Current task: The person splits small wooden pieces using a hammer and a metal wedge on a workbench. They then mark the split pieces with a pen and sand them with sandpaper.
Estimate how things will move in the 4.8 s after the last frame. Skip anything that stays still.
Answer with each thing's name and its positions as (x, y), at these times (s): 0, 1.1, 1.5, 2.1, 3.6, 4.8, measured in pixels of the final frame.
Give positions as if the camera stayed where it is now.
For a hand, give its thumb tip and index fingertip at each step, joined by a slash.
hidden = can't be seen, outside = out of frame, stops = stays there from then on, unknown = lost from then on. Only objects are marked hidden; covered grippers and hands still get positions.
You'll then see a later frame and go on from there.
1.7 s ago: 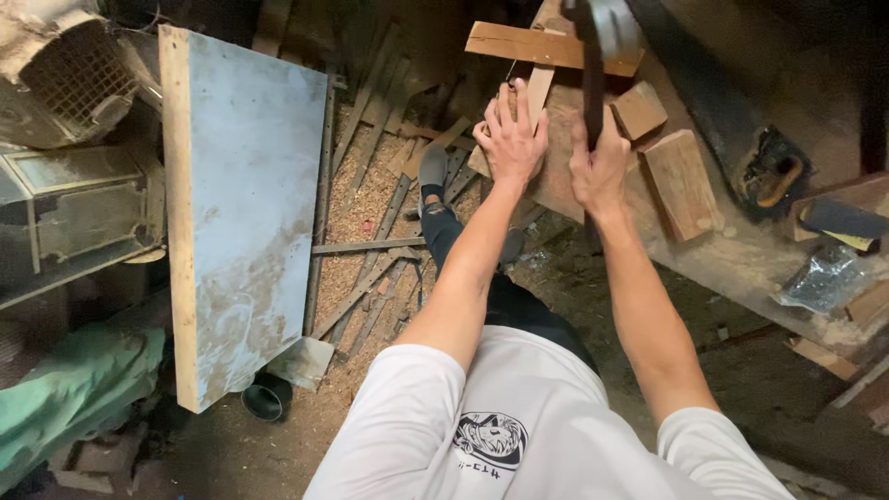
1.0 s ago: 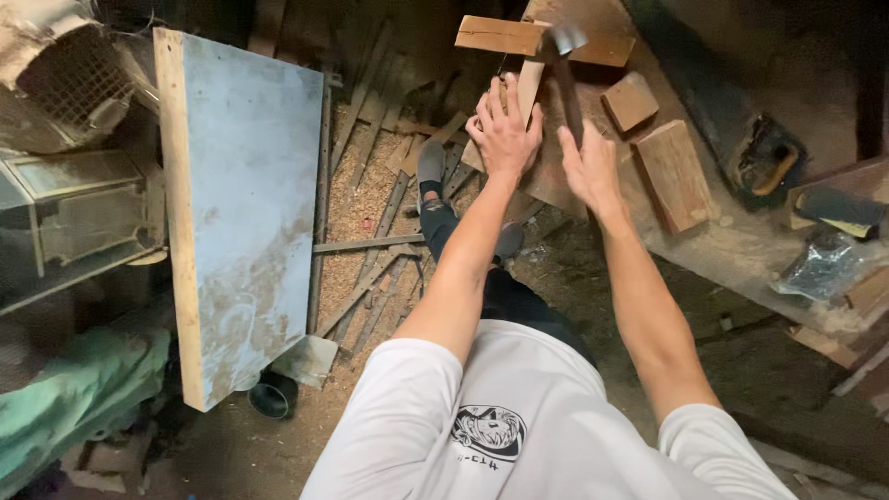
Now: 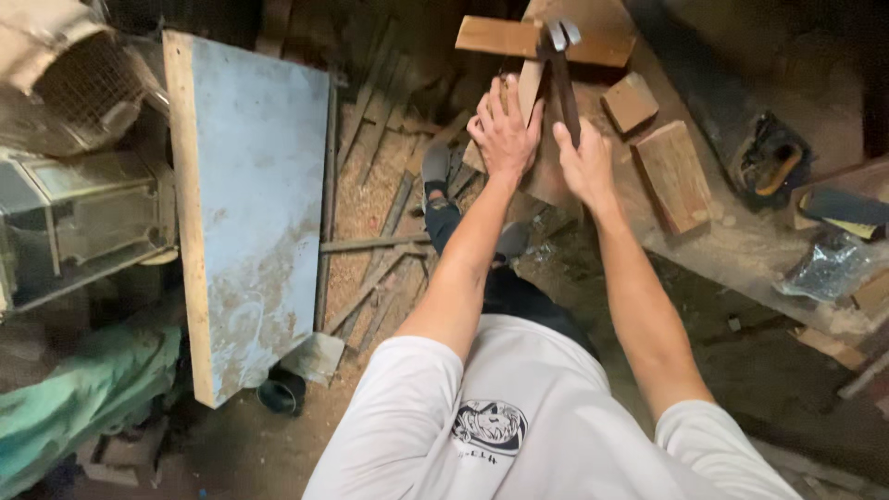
claw hammer: (565, 94) (683, 231) (718, 244) (725, 244) (691, 151) (637, 176)
T-shaped wooden cross: (533, 71) (551, 45) (623, 105) (630, 83) (616, 98) (606, 123)
left hand: (539, 105)/(510, 77) (543, 63)/(542, 73) (608, 134)/(600, 114) (621, 109)/(611, 119) (589, 128)/(595, 88) (577, 143)/(599, 106)
right hand: (565, 128)/(572, 135) (670, 227)/(692, 182) (703, 229)/(706, 219) (716, 228)/(714, 223) (684, 156)/(678, 156) (630, 190)/(637, 179)

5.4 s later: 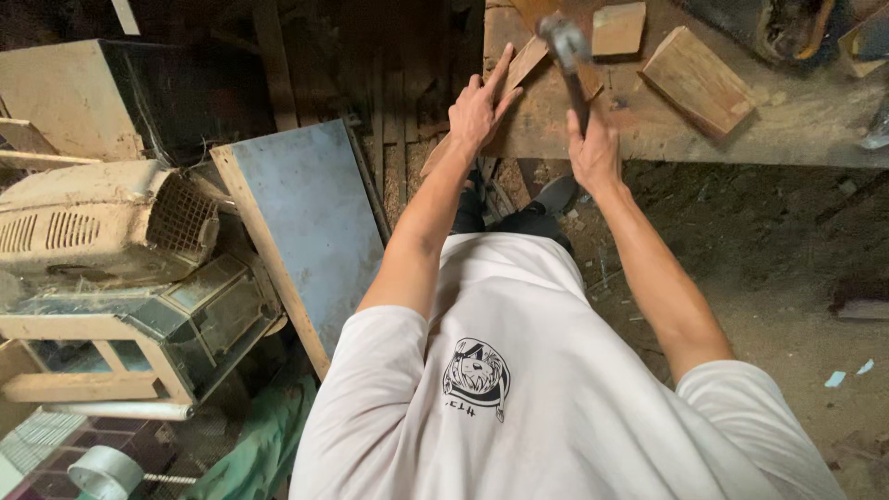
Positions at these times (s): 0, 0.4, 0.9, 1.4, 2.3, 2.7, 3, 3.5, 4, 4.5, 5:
claw hammer: (576, 92) (589, 101) (586, 108) (685, 137) outside outside outside outside stops
T-shaped wooden cross: (529, 58) (539, 56) (542, 60) (591, 61) outside outside outside outside outside outside (675, 11)
left hand: (521, 92)/(509, 49) (523, 95)/(513, 52) (529, 95)/(524, 48) (557, 101)/(564, 56) (804, 25)/(774, 29) outside outside outside outside outside (673, 52)/(659, 32)
right hand: (570, 113)/(582, 99) (579, 115)/(589, 118) (576, 129)/(590, 119) (657, 150)/(667, 149) (839, 146)/(856, 152) outside outside outside outside outside outside

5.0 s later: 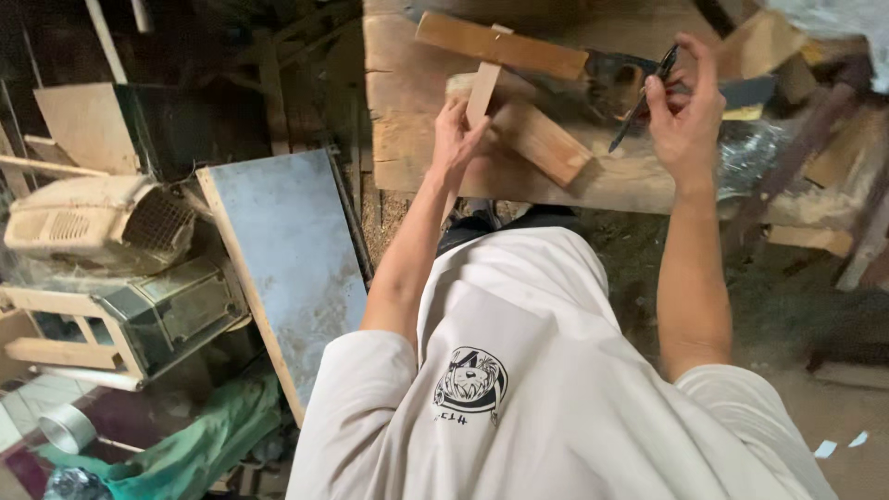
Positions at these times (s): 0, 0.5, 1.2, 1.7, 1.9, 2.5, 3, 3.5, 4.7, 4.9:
T-shaped wooden cross: (486, 83) (387, 120) (387, 106) (378, 103) (388, 108) (384, 109) (384, 109) (387, 110) (388, 112) (382, 108)
black pen: (645, 97) (448, 87) (411, 83) (421, 78) (430, 78) (392, 97) (397, 102) (393, 105) (407, 63) (395, 74)
left hand: (488, 117)/(478, 99) (407, 148)/(373, 124) (392, 103)/(381, 118) (390, 104)/(379, 119) (396, 112)/(390, 132) (392, 110)/(387, 121) (394, 113)/(390, 125) (398, 120)/(392, 124) (397, 115)/(397, 131) (390, 111)/(388, 124)
right hand: (655, 80)/(676, 44) (447, 61)/(448, 55) (389, 67)/(394, 82) (402, 90)/(407, 87) (408, 89)/(412, 85) (368, 96)/(380, 89) (378, 102)/(387, 93) (374, 102)/(385, 94) (383, 73)/(391, 73) (373, 83)/(382, 80)

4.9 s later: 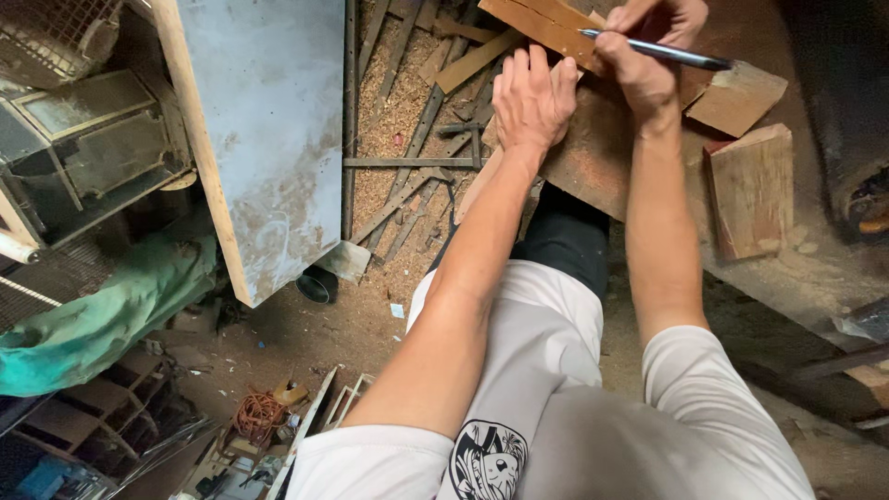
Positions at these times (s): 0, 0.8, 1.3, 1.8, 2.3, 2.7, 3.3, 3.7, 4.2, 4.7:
T-shaped wooden cross: (569, 56) (574, 54) (579, 53) (595, 44) (660, 94) (650, 155) (650, 155) (701, 137) (658, 111) (676, 103)
black pen: (656, 50) (614, 66) (595, 59) (685, 86) outside outside outside (881, 250) (727, 118) (716, 65)
dark sandpaper with yellow backing: hidden hidden hidden hidden outside outside outside outside (679, 82) (660, 40)
left hand: (572, 58)/(541, 56) (578, 56)/(548, 61) (570, 60)/(550, 66) (575, 49)/(548, 58) (633, 79)/(611, 68) outside outside (736, 155)/(759, 140) (626, 142)/(638, 104) (639, 146)/(659, 115)
right hand: (605, 35)/(620, 35) (581, 8)/(602, 9) (572, 33)/(609, 11) (686, 18)/(687, 11) outside outside outside (864, 216)/outside (701, 103)/(683, 79) (676, 76)/(652, 48)

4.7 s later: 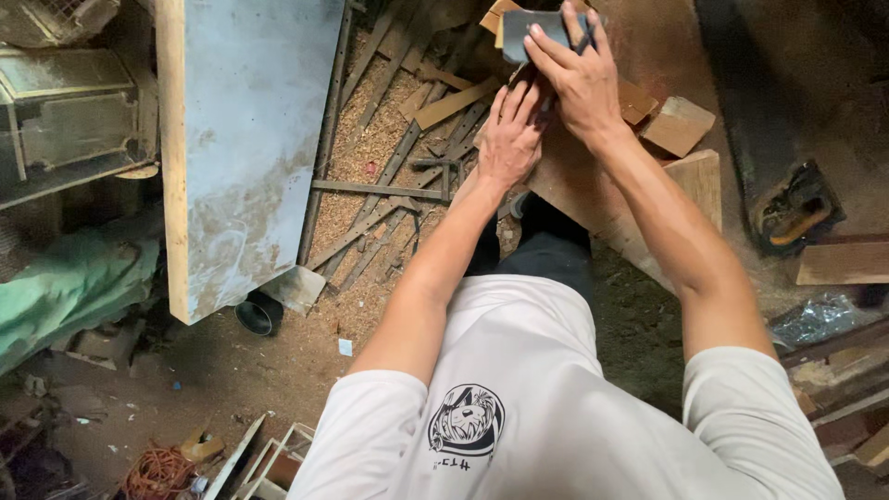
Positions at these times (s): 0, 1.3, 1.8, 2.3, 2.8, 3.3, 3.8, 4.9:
T-shaped wooden cross: (549, 76) (585, 52) (590, 62) (588, 69) (583, 66) (604, 69) (615, 63) (622, 70)
black pen: (575, 56) (616, 58) (622, 63) (590, 58) (571, 41) (637, 80) (674, 142) (711, 186)
dark sandpaper with yellow backing: (536, 36) (577, 17) (583, 27) (563, 10) outside (607, 43) (649, 97) (682, 129)
left hand: (535, 132)/(547, 105) (572, 112)/(580, 82) (571, 106)/(585, 75) (571, 110)/(580, 91) (565, 114)/(572, 93) (575, 109)/(592, 76) (582, 97)/(597, 67) (579, 101)/(596, 72)
right hand: (551, 65)/(531, 40) (585, 58)/(584, 23) (602, 60)/(586, 29) (583, 32)/outside (579, 12)/outside (623, 77)/(612, 46) (671, 142)/(654, 104) (697, 170)/(700, 142)

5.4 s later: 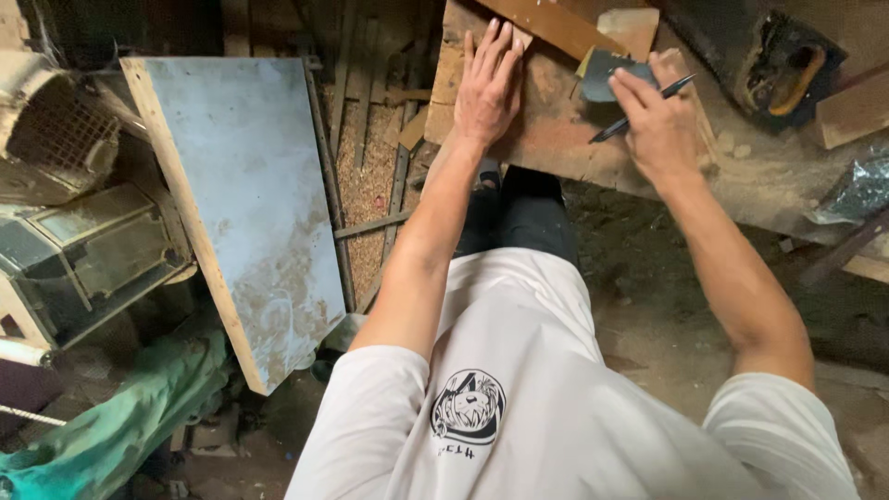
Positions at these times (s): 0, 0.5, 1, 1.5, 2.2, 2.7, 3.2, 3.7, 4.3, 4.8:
black pen: (642, 108) (605, 63) (564, 11) (544, 38) stops
dark sandpaper with yellow backing: (611, 78) (622, 35) outside stops
left hand: (513, 71)/(518, 37) (523, 60)/(509, 30) (521, 55)/(499, 5) (522, 64)/(497, 6) stops

